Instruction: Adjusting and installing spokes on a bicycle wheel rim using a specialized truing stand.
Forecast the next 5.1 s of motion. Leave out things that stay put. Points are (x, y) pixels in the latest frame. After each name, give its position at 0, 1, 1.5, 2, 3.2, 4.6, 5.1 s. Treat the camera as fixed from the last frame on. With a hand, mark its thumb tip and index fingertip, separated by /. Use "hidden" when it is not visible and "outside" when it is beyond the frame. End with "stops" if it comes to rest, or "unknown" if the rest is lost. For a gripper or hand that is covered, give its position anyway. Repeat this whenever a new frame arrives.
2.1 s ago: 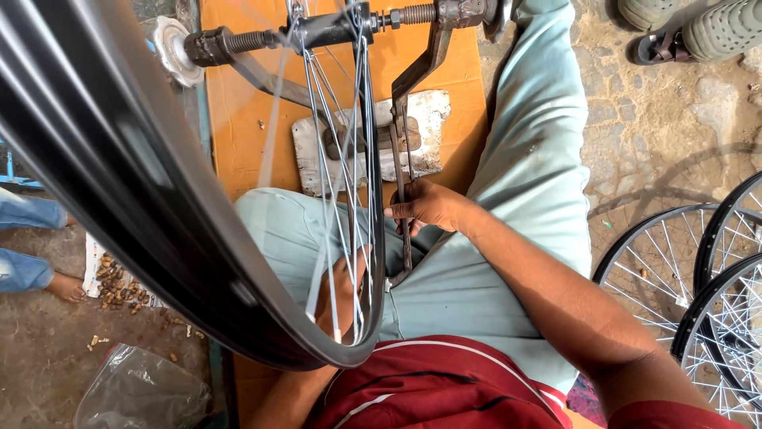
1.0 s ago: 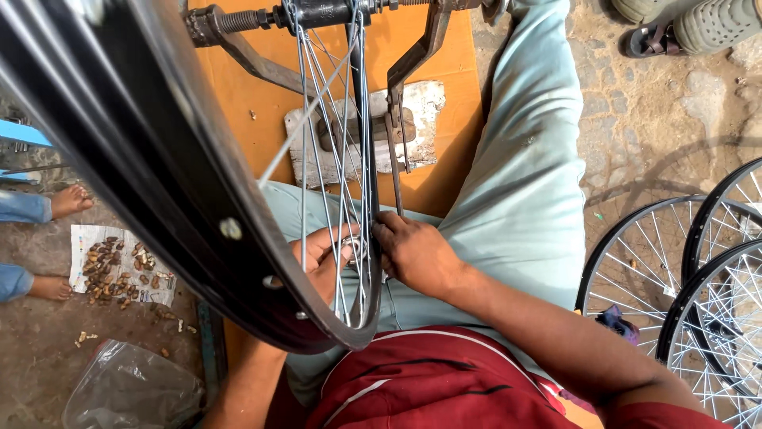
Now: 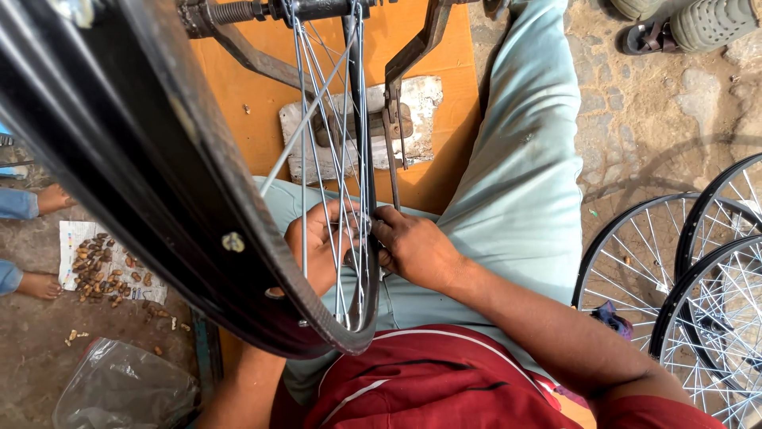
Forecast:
black spoked bicycle wheel: (208, 185) (198, 202) (172, 237) (177, 239) (179, 228) (219, 156) (214, 160)
round silver spoke wrench: (358, 223) (360, 239) (354, 268) (361, 241) hidden (365, 241) (366, 242)
left hand: (356, 232)/(362, 213) (372, 257)/(373, 230) (349, 277)/(372, 255) (364, 247)/(358, 226) (360, 233)/(364, 221) (360, 239)/(366, 218) (366, 250)/(359, 219)
right hand: (380, 255)/(366, 223) (378, 258)/(375, 234) (372, 275)/(378, 259) (353, 219)/(357, 164) (348, 222)/(353, 172) (359, 212)/(359, 152) (357, 214)/(360, 155)

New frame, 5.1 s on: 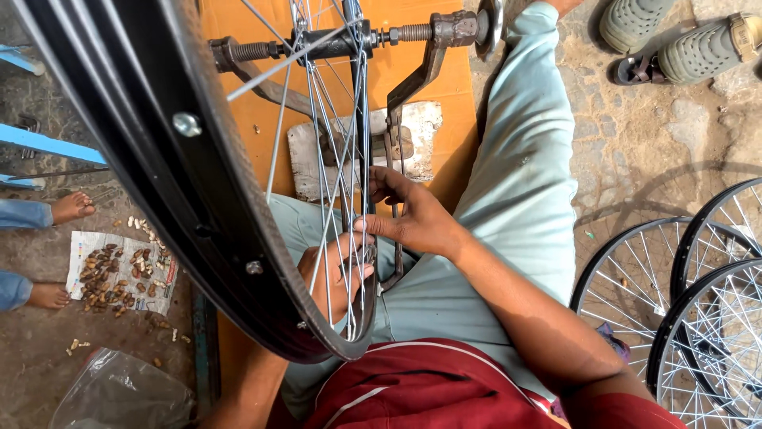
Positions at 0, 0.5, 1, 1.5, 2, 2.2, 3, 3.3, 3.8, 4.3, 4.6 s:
black spoked bicycle wheel: (226, 173) (231, 174) (262, 161) (290, 154) (298, 145) (276, 148) (233, 173) (175, 182) (266, 157) stops
round silver spoke wrench: (367, 253) (367, 261) (363, 257) (368, 265) hidden hidden hidden (251, 118) hidden hidden hidden
left hand: (367, 260)/(361, 230) (354, 236)/(375, 245) (369, 275)/(377, 254) (375, 271)/(374, 254) (349, 243)/(351, 229) (235, 115)/(221, 106) (187, 20)/(195, 37) (226, 109)/(234, 94) (344, 210)/(341, 191) (321, 223)/(339, 213) (350, 278)/(343, 252)
right hand: (359, 226)/(362, 171) (360, 230)/(361, 175) (359, 225)/(362, 170) (361, 230)/(359, 181) (362, 222)/(356, 189) (357, 233)/(363, 240) (354, 219)/(362, 222) (369, 208)/(387, 218) (367, 209)/(372, 215) stops

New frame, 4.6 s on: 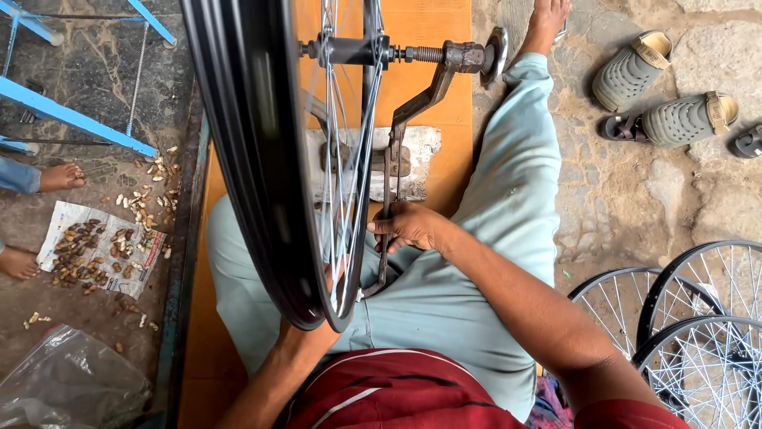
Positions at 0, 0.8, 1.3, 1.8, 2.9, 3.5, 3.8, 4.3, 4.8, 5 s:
black spoked bicycle wheel: (286, 161) (290, 162) (288, 163) (265, 161) (280, 176) (273, 179) (267, 179) (271, 179) stops
round silver spoke wrench: hidden hidden hidden hidden (350, 259) (352, 248) (345, 243) (345, 245) (349, 243) (350, 241)
left hand: (348, 286)/(347, 259) (343, 292)/(340, 262) (346, 288)/(343, 266) (344, 282)/(343, 254) (353, 266)/(343, 255) (342, 249)/(332, 231) (336, 243)/(334, 226) (318, 237)/(318, 214) (332, 240)/(331, 225) (341, 249)/(334, 242)
right hand: (370, 226)/(375, 228) (370, 226)/(374, 228) (372, 227)/(376, 229) (372, 227)/(376, 231) (367, 289)/(356, 262) stops

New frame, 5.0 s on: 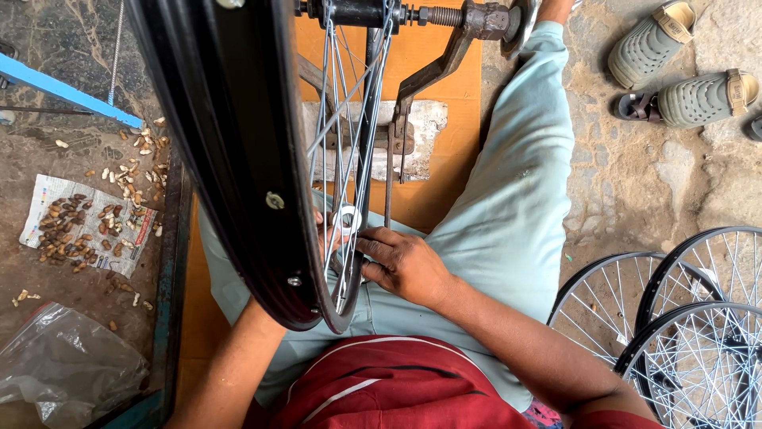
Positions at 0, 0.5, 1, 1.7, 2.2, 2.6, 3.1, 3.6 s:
black spoked bicycle wheel: (264, 155) (266, 156) (257, 154) (279, 154) (289, 156) (304, 157) (286, 157) (319, 155)
round silver spoke wrench: (346, 219) (350, 237) (348, 242) (351, 246) (352, 244) (353, 243) (354, 241) hidden
left hand: (337, 228)/(329, 221) (337, 247)/(343, 212) (335, 232)/(336, 217) (320, 244)/(330, 228) (308, 192)/(336, 181) (349, 223)/(361, 215) (337, 206)/(358, 200) (334, 226)/(338, 222)
right hand: (362, 274)/(354, 243) (364, 270)/(359, 245) (364, 274)/(363, 248) (370, 180)/(367, 149) (366, 188)/(357, 172) (366, 193)/(359, 199) (361, 195)/(346, 194) (373, 194)/(366, 194)

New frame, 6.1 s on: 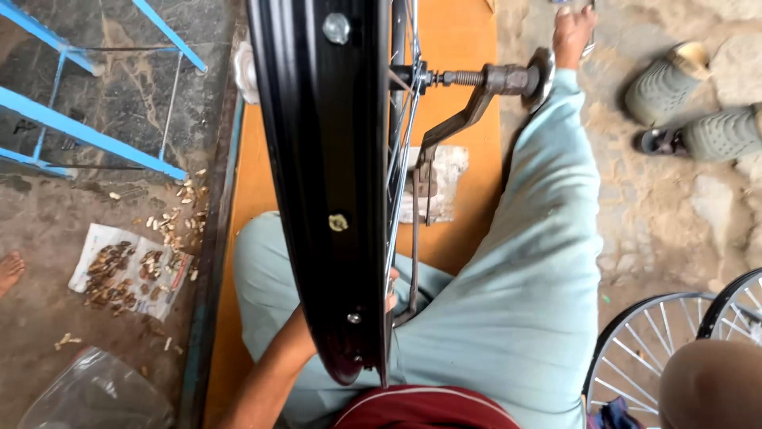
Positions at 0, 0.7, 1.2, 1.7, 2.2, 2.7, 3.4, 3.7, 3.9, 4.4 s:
black spoked bicycle wheel: (333, 179) (326, 150) (324, 192) (360, 206) (312, 203) (357, 189) (327, 194) (323, 191) (331, 179) (333, 180)
left hand: (382, 289)/(395, 270) (396, 287)/(398, 268) (392, 291)/(393, 268) (380, 289)/(390, 283) (380, 257)/(392, 254) (309, 54)/(310, 52) (310, 83)/(314, 88) (280, 102)/(301, 113) (311, 174)/(329, 172) (344, 234)/(354, 227)

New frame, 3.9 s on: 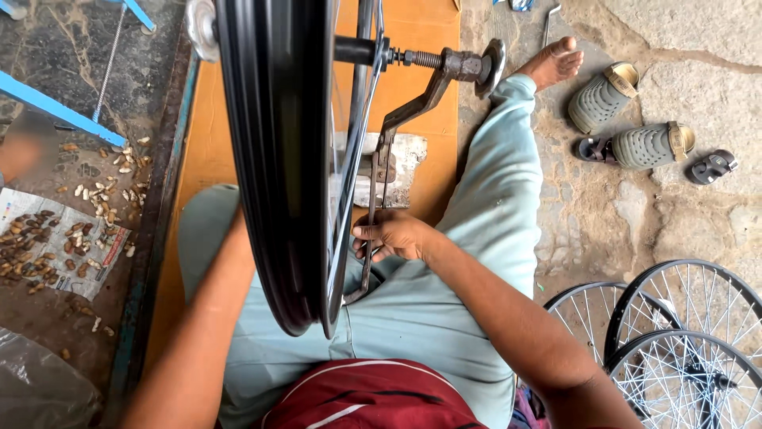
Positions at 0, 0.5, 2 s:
left hand: (276, 154)/(296, 154) (309, 221)/(319, 215) (319, 296)/(316, 313)

